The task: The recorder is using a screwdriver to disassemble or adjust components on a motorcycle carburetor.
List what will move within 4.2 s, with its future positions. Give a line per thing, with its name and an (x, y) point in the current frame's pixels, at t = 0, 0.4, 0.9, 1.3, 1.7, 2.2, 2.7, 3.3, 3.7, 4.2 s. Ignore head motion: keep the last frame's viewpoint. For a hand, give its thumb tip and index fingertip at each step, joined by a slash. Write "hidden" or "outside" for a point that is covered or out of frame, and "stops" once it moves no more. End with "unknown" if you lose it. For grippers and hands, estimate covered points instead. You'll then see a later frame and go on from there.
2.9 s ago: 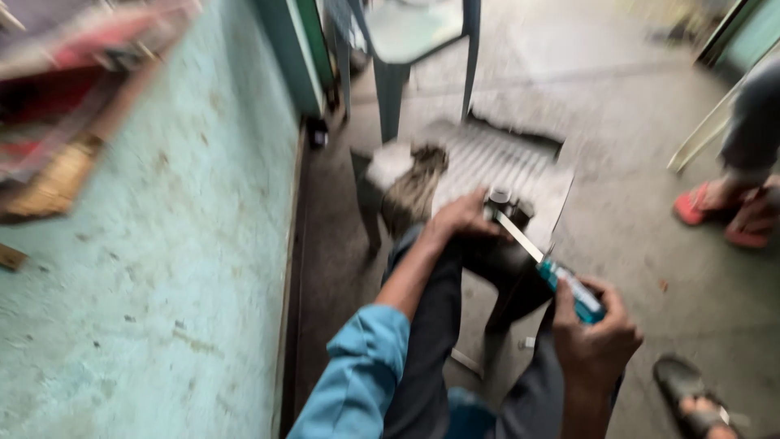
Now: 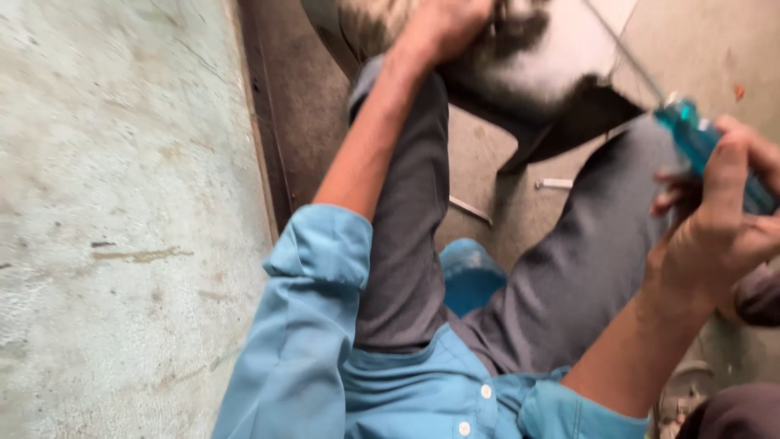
teal-handled screwdriver: (673, 112) (637, 132) (599, 110) (581, 101) (570, 94) (571, 82) (565, 94) (555, 120) (554, 112) (557, 112)
right hand: (731, 156)/(719, 143) (679, 172)/(674, 164) (613, 148)/(640, 128) (572, 142)/(614, 119) (562, 136)/(602, 114) (563, 115)/(601, 96) (563, 132)/(594, 94) (575, 149)/(572, 134) (561, 147)/(581, 131) (556, 159)/(585, 141)

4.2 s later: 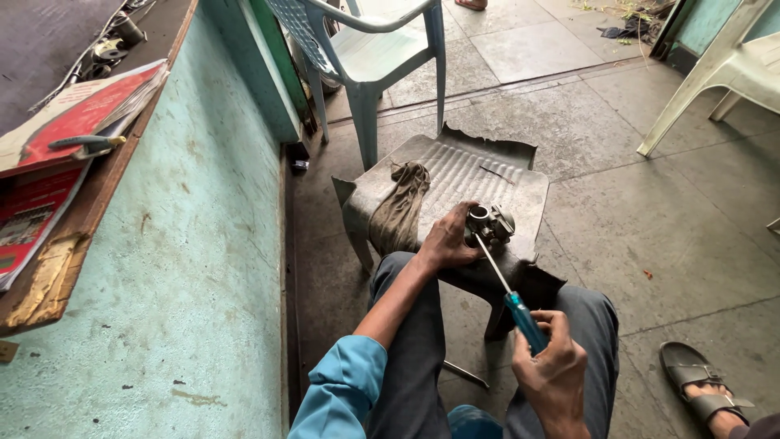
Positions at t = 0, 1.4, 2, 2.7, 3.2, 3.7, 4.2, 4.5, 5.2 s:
teal-handled screwdriver: (512, 296) (510, 289) (516, 287) (519, 290) (516, 286) (515, 284) (498, 288) stops
right hand: (518, 328)/(535, 315) (515, 322)/(518, 296) (519, 304)/(539, 283) (527, 300)/(545, 283) (528, 322)/(533, 298) (524, 321)/(545, 298) (497, 323)/(515, 297) (495, 320)/(515, 301) (501, 305)/(515, 288)

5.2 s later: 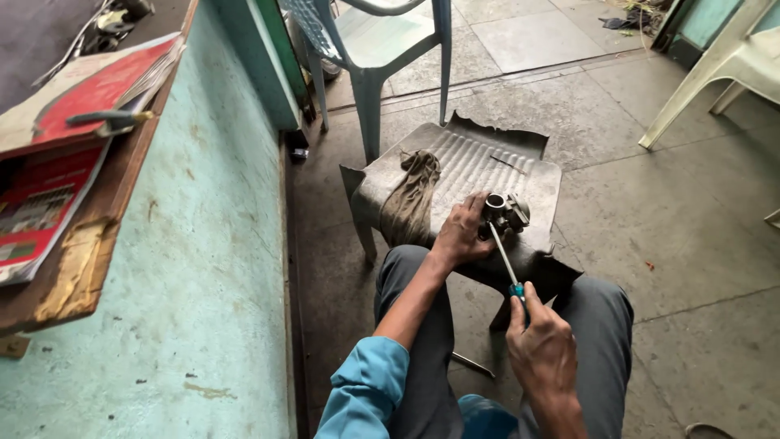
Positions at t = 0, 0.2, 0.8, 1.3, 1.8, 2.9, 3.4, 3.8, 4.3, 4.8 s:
teal-handled screwdriver: (516, 288) (517, 288) (521, 273) (524, 271) (517, 279) (529, 278) stops
left hand: (503, 236)/(486, 191) (499, 236)/(486, 192) (504, 230)/(488, 185) (496, 234)/(477, 187) (517, 235)/(485, 193) (517, 226)/(490, 190) stops
right hand: (515, 303)/(528, 286) (518, 301)/(527, 289) (525, 281)/(523, 279) (556, 285)/(531, 275) (530, 275)/(494, 269) (530, 300)/(537, 278) (525, 296)/(536, 278) (524, 298)/(537, 276) (517, 303)/(527, 276) (530, 284)/(542, 272)

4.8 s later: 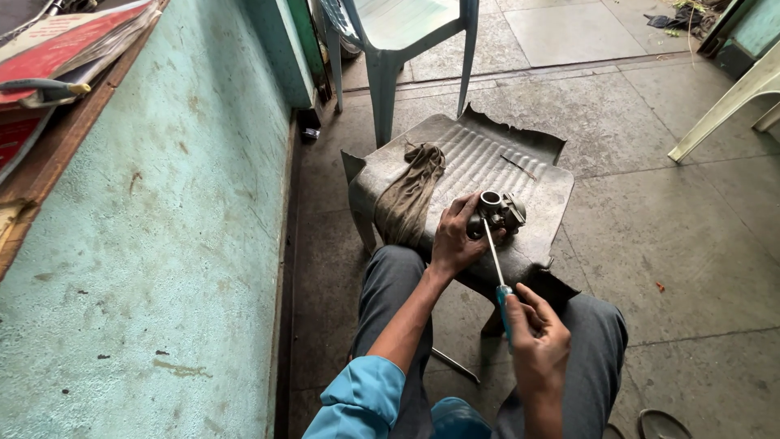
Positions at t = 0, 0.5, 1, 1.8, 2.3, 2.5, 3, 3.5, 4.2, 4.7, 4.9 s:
teal-handled screwdriver: (503, 289) (505, 288) (506, 289) (507, 288) (507, 287) (512, 284) (527, 281) (514, 282) (523, 284) stops
right hand: (508, 299)/(524, 287) (528, 295)/(515, 293) (507, 306)/(514, 298) (514, 315)/(502, 313) (517, 308)/(530, 301) (527, 286)/(513, 299) (546, 299)/(537, 291) (497, 344)/(496, 342) (505, 323)/(525, 325) (556, 300)/(540, 302) (546, 309)/(523, 301)

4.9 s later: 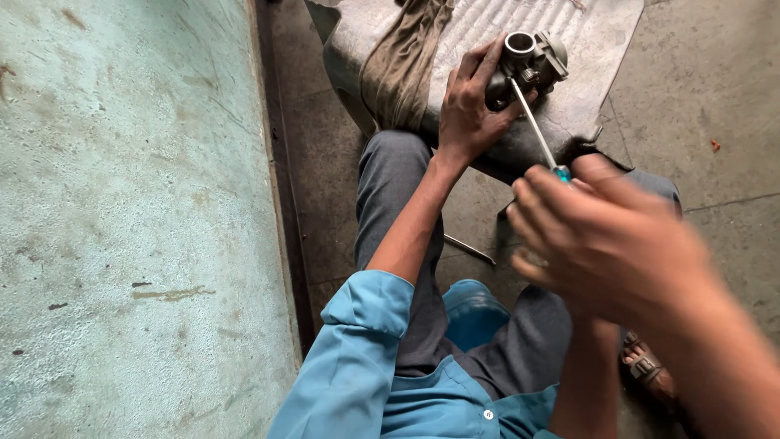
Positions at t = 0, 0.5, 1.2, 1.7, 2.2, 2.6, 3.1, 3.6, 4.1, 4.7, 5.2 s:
teal-handled screwdriver: (558, 172) (547, 180) (546, 182) (545, 180) (540, 179) (540, 179) (541, 180) (542, 177) (537, 180) stops
right hand: (587, 199)/(558, 190) (551, 206)/(567, 185) (559, 202)/(562, 206) (547, 205)/(562, 197) (551, 203)/(563, 203) (548, 203)/(559, 203) (540, 206)/(562, 202) (576, 208)/(564, 205) (548, 210)/(558, 206) (580, 213)/(551, 200) (572, 211)/(542, 183)

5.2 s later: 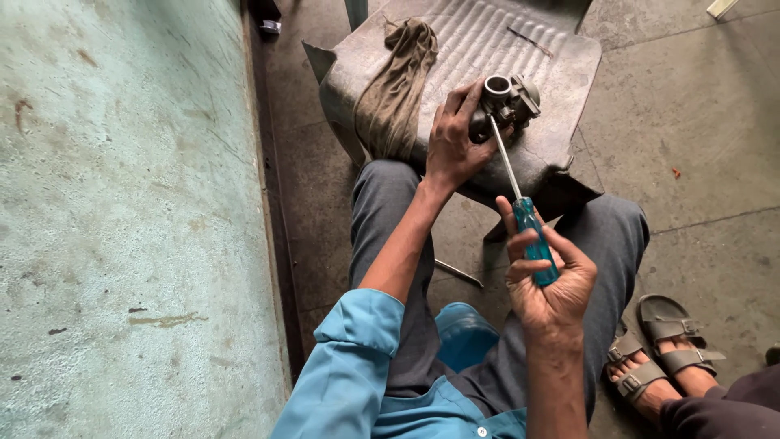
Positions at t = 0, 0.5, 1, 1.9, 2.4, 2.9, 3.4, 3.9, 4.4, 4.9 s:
teal-handled screwdriver: (522, 204) (527, 198) (530, 202) (531, 212) (535, 212) (532, 204) (534, 201) (527, 199) (515, 201) (531, 211)
metal carburetor: (503, 105) (513, 103) (510, 109) (516, 123) (515, 122) (518, 117) (521, 113) (513, 111) stops
left hand: (507, 131)/(482, 78) (513, 126)/(492, 70) (502, 144)/(496, 79) (503, 152)/(508, 89) (500, 152)/(507, 91) (509, 145)/(507, 84) (510, 144)/(514, 81) (503, 139)/(501, 82) (501, 156)/(494, 88) (508, 151)/(491, 87)
right hand: (553, 228)/(526, 203) (548, 218)/(532, 191) (559, 223)/(535, 196) (558, 230)/(537, 206) (580, 228)/(561, 213) (579, 221)/(548, 207) (554, 220)/(540, 204) (557, 210)/(538, 196) (550, 213)/(526, 203) (588, 233)/(569, 218)

